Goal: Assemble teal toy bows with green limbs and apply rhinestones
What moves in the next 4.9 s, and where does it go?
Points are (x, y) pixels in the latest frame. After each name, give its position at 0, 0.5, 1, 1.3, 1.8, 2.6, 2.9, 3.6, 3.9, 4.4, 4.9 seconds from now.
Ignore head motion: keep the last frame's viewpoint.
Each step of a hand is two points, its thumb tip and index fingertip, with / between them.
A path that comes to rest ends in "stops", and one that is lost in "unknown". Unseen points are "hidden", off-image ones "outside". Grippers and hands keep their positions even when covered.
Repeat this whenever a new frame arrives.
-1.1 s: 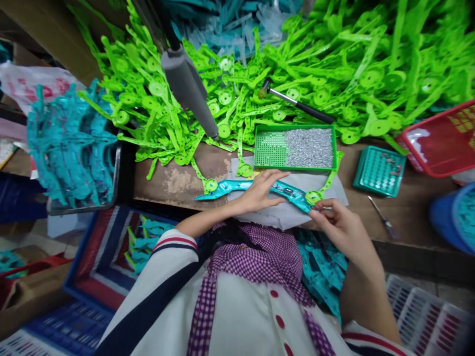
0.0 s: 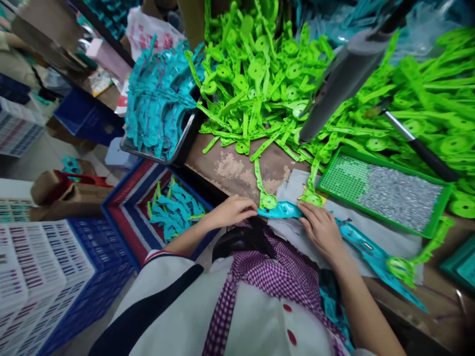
teal toy bow with green limbs: (332, 223) (328, 221) (332, 229) (334, 226) (337, 225) (337, 225) (337, 225) (337, 225) (337, 225) (337, 225) (341, 228)
left hand: (257, 215)/(257, 215) (247, 209)/(245, 210) (258, 222)/(256, 221) (258, 226)/(257, 226) (252, 186)/(251, 194) (272, 183)/(272, 182) (271, 182)/(272, 181) (276, 188)/(274, 188) (266, 202)/(266, 194) (259, 185)/(257, 184) (256, 172)/(263, 167)
right hand: (300, 218)/(295, 204) (299, 216)/(297, 203) (279, 228)/(276, 224) (285, 229)/(284, 227) (294, 225)/(293, 223) (273, 193)/(277, 200) (279, 182)/(281, 188) (277, 190)/(275, 180) (273, 186)/(269, 192) (256, 184)/(260, 189) (257, 168)/(264, 172)

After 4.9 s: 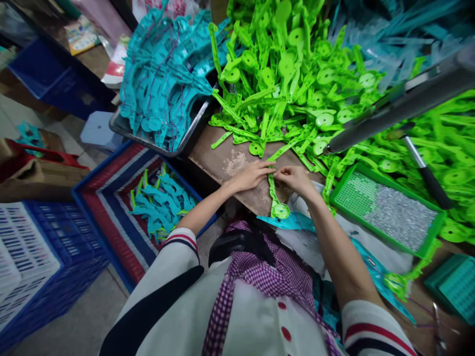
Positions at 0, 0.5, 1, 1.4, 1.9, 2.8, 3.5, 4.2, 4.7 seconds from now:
teal toy bow with green limbs: (343, 240) (330, 240) (331, 242) (338, 241) (339, 240) (340, 241) (333, 243) (342, 239) (347, 243)
right hand: (273, 173)/(278, 178) (271, 173)/(277, 177) (268, 175)/(281, 176) (273, 178)/(272, 179) (279, 190)/(276, 187) (281, 184)/(280, 188) (275, 192)/(278, 198) (285, 185)/(282, 190) (277, 188)/(281, 192)

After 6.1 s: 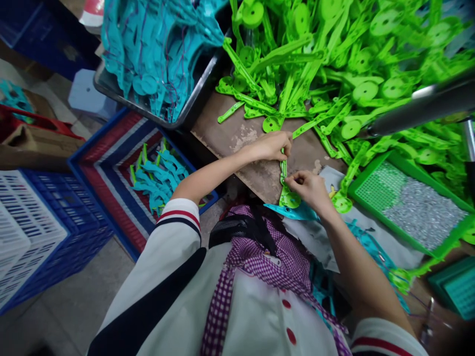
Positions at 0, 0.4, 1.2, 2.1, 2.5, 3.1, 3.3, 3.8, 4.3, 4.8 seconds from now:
teal toy bow with green limbs: (352, 233) (354, 233) (349, 236) (355, 238) (353, 237) (353, 237) (354, 237) (356, 239) (363, 238) (361, 239)
left hand: (283, 157)/(287, 158) (283, 161)/(289, 160) (286, 180)/(285, 177) (286, 183)/(290, 184) (280, 183)/(286, 192) (279, 182)/(286, 193) (279, 182)/(285, 193) (297, 211)/(302, 208) stops
right hand: (285, 177)/(288, 183) (288, 176)/(289, 181) (290, 177)/(291, 186) (300, 202)/(293, 196) (301, 204)/(293, 198) (304, 217)/(296, 207) (306, 216)/(298, 206) (308, 219)/(305, 212) (324, 212)/(321, 217) (333, 216)/(326, 220)

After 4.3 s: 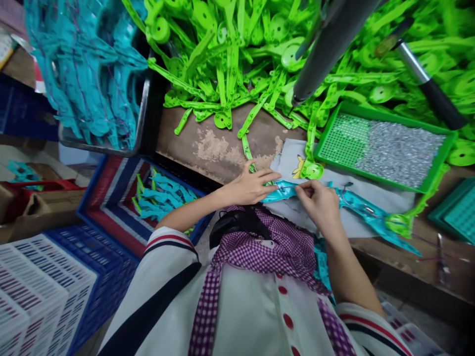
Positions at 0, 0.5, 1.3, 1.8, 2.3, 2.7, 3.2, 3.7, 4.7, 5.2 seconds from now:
left hand: (269, 192)/(278, 190) (269, 192)/(276, 189) (270, 192)/(275, 192) (282, 186)/(275, 191) (280, 188)/(276, 191) (278, 187)/(274, 191) (256, 179)/(257, 172) (245, 156)/(246, 149) (248, 155)/(250, 150) (242, 142)/(243, 135)
right hand: (297, 185)/(299, 190) (308, 186)/(306, 192) (307, 187)/(308, 194) (306, 185)/(309, 193) (302, 192)/(297, 184) (295, 197)/(284, 187) (294, 196)/(285, 185) (262, 185)/(257, 176) (257, 164)/(255, 161) (274, 139)/(273, 143)

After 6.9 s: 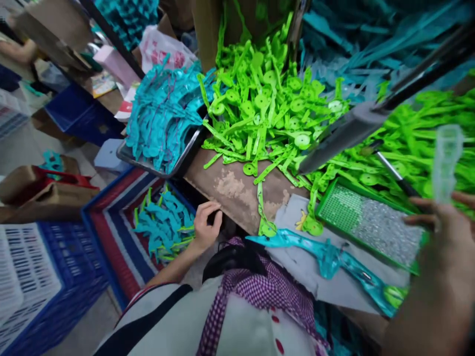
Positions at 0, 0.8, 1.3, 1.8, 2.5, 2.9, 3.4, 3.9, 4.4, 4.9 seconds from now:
clear plastic blade insert: (446, 163) (262, 216) (242, 179) (237, 197) (251, 200) (253, 203) (255, 205) stops
left hand: (219, 213)/(220, 208) (250, 221)/(250, 210) (244, 194)/(239, 190) (240, 198)/(242, 200) (258, 211)/(254, 184) (259, 215)/(255, 184) (259, 218)/(254, 186) (260, 216)/(260, 185) (259, 211)/(261, 191) (259, 211)/(260, 191)
right hand: (440, 202)/(450, 189) (286, 198)/(276, 205) (263, 160)/(259, 162) unknown

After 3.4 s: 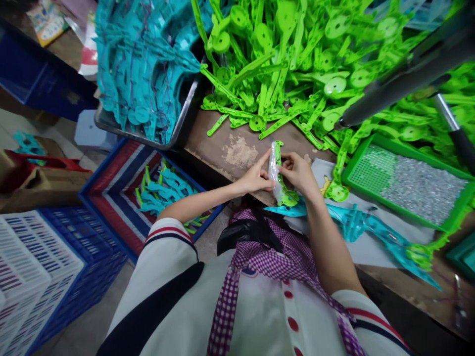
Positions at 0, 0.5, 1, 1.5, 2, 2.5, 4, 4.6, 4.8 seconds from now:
teal toy bow with green limbs: (353, 222) (356, 222) (357, 224) (358, 223) (368, 227) (367, 220) (362, 226) (370, 231) (373, 231)
clear plastic blade insert: (275, 172) (274, 175) (274, 175) (277, 173) (279, 176) (279, 176) (274, 181) (281, 183) (282, 182)
narrow green limb cover: (276, 126) (276, 126) (276, 126) (276, 126) (283, 117) (285, 167) (281, 177) (287, 181) (288, 179)
left hand: (278, 185)/(268, 151) (278, 184)/(275, 149) (277, 178)/(277, 156) (276, 179)/(276, 156) (284, 114)/(289, 112) (257, 161)/(263, 166) (278, 159)/(279, 152) (286, 171)/(289, 155) (285, 171)/(289, 154)
right hand: (275, 167)/(276, 157) (277, 164)/(274, 157) (278, 165)/(274, 158) (284, 163)/(279, 161) (294, 193)/(286, 188) (301, 195)/(297, 175) (289, 209)/(278, 199) (288, 219)/(286, 202) (293, 220)/(290, 202)

